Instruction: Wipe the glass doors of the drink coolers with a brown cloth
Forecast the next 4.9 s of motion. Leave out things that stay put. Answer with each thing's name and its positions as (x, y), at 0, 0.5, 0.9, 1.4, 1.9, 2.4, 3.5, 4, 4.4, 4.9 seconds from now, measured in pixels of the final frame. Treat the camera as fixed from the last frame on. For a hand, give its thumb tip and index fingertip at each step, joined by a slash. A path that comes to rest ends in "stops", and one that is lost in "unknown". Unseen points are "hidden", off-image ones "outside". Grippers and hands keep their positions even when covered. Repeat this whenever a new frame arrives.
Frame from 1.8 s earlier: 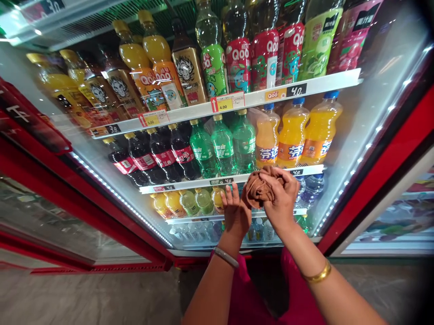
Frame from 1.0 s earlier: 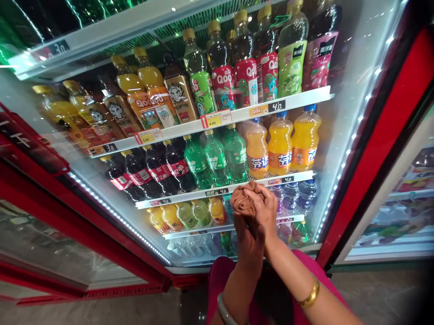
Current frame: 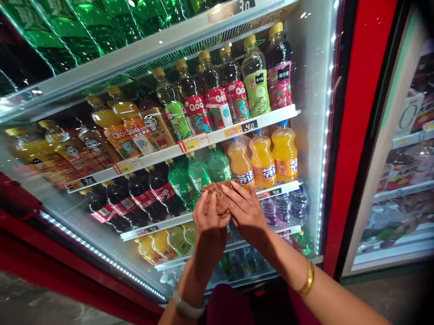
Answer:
brown cloth: (220, 198) (235, 200) (224, 182) (221, 134) (215, 85) (221, 102) (220, 94) (208, 73) (171, 17) (179, 69)
left hand: (226, 213)/(215, 194) (253, 223)/(240, 195) (224, 188)/(229, 161) (214, 141)/(216, 117) (198, 97)/(200, 74) (211, 101)/(217, 85) (221, 95)/(227, 78) (212, 73)/(208, 51) (182, 28)/(172, 6) (180, 70)/(176, 58)
right hand: (234, 207)/(221, 196) (250, 208)/(241, 198) (232, 182)/(225, 174) (223, 89)/(207, 55) (222, 49)/(201, 2) (221, 43)/outside (229, 42)/(208, 1) (228, 44)/(209, 4) (229, 45)/outside (217, 61)/(211, 5)

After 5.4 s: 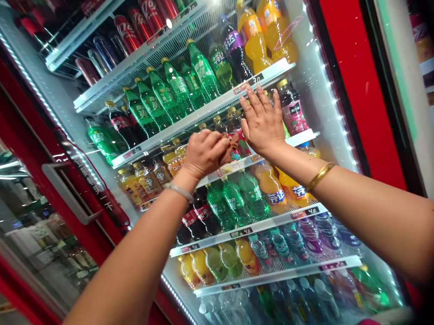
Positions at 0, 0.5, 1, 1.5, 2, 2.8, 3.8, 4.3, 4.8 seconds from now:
brown cloth: (227, 148) (235, 156) (237, 150) (224, 136) (200, 141) (225, 168) (225, 170) (220, 173) (204, 164)
left hand: (225, 146)/(225, 141) (236, 157)/(234, 150) (237, 149)/(234, 141) (229, 139)/(219, 132) (208, 140)/(200, 133) (233, 173)/(228, 163) (231, 177)/(223, 166) (224, 180)/(221, 171) (214, 170)/(200, 161)
right hand: (242, 121)/(238, 96) (244, 122)/(239, 96) (243, 124)/(238, 98) (234, 138)/(220, 122) (226, 148)/(221, 124) (229, 151)/(220, 132) (228, 153)/(220, 133) stops

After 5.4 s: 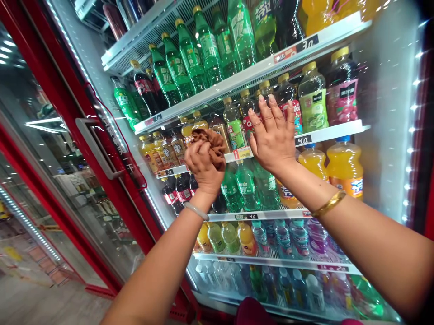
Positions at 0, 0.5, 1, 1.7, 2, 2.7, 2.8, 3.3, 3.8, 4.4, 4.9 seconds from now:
brown cloth: (211, 147) (218, 141) (228, 146) (250, 176) (250, 194) (280, 213) (282, 204) (294, 221) (293, 229) (302, 226) (306, 231)
left hand: (222, 157)/(211, 145) (225, 152)/(214, 135) (244, 162)/(215, 132) (239, 200)/(227, 182) (255, 207)/(237, 187) (253, 210)/(246, 193) stops
right hand: (251, 137)/(247, 112) (250, 137)/(246, 111) (237, 171)/(222, 146) (250, 185)/(248, 176) (254, 203)/(247, 201) (283, 218)/(271, 213) (285, 212)/(274, 204) (293, 226)/(286, 217) (290, 232)/(286, 226) (297, 229)/(297, 221) (302, 233)/(302, 226)

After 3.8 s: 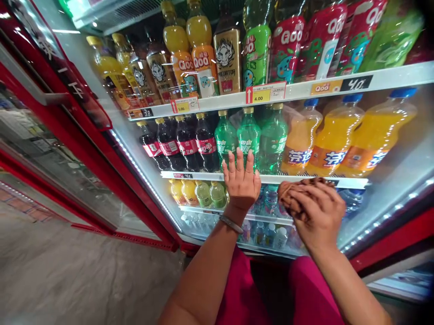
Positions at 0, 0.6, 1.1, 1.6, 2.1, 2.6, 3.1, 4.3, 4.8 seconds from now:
brown cloth: (297, 195) (308, 193) (310, 198) (296, 200) (296, 194) (307, 185) (342, 166) outside outside
left hand: (255, 172)/(249, 152) (255, 172)/(249, 151) (254, 173)/(249, 151) (253, 172)/(249, 151) (253, 173)/(248, 151) (252, 172)/(247, 150) (288, 180)/(288, 158) (375, 176)/(415, 148) unknown
right hand: (291, 198)/(290, 191) (300, 195)/(305, 188) (303, 200)/(308, 193) (296, 204)/(295, 198) (297, 201)/(295, 195) (309, 194)/(306, 188) (340, 179)/(341, 168) outside outside

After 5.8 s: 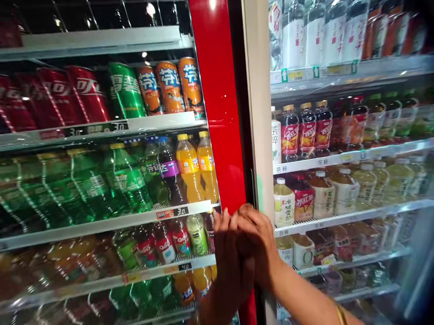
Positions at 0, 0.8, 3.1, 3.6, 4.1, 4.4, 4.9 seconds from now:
brown cloth: (247, 218) (267, 117) hidden hidden outside outside outside
left hand: (249, 257)/(232, 221) (289, 174)/(254, 124) outside unknown
right hand: (241, 237)/(230, 221) (253, 148)/(247, 130) unknown

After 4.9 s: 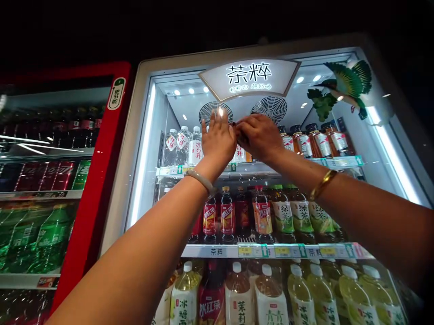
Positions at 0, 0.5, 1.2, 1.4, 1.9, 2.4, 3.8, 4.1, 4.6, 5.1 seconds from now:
brown cloth: (243, 133) (252, 128) (281, 117) (266, 135) (277, 137) (286, 135) (324, 131) (318, 123) (317, 117) (332, 124)
left hand: (232, 129)/(229, 110) (244, 135)/(241, 117) (250, 140)/(245, 116) (252, 139)/(253, 115) (259, 142)/(263, 121) (274, 144)/(287, 117) (305, 135)/(312, 111) (303, 135)/(312, 116) (303, 135)/(307, 119) (300, 135)/(302, 120)
right hand: (240, 134)/(236, 130) (251, 124)/(248, 119) (276, 119)/(276, 114) (264, 135)/(264, 129) (275, 137)/(276, 130) (281, 133)/(282, 128) (321, 133)/(319, 127) (320, 122)/(312, 119) (319, 119)/(312, 117) (334, 126)/(325, 123)

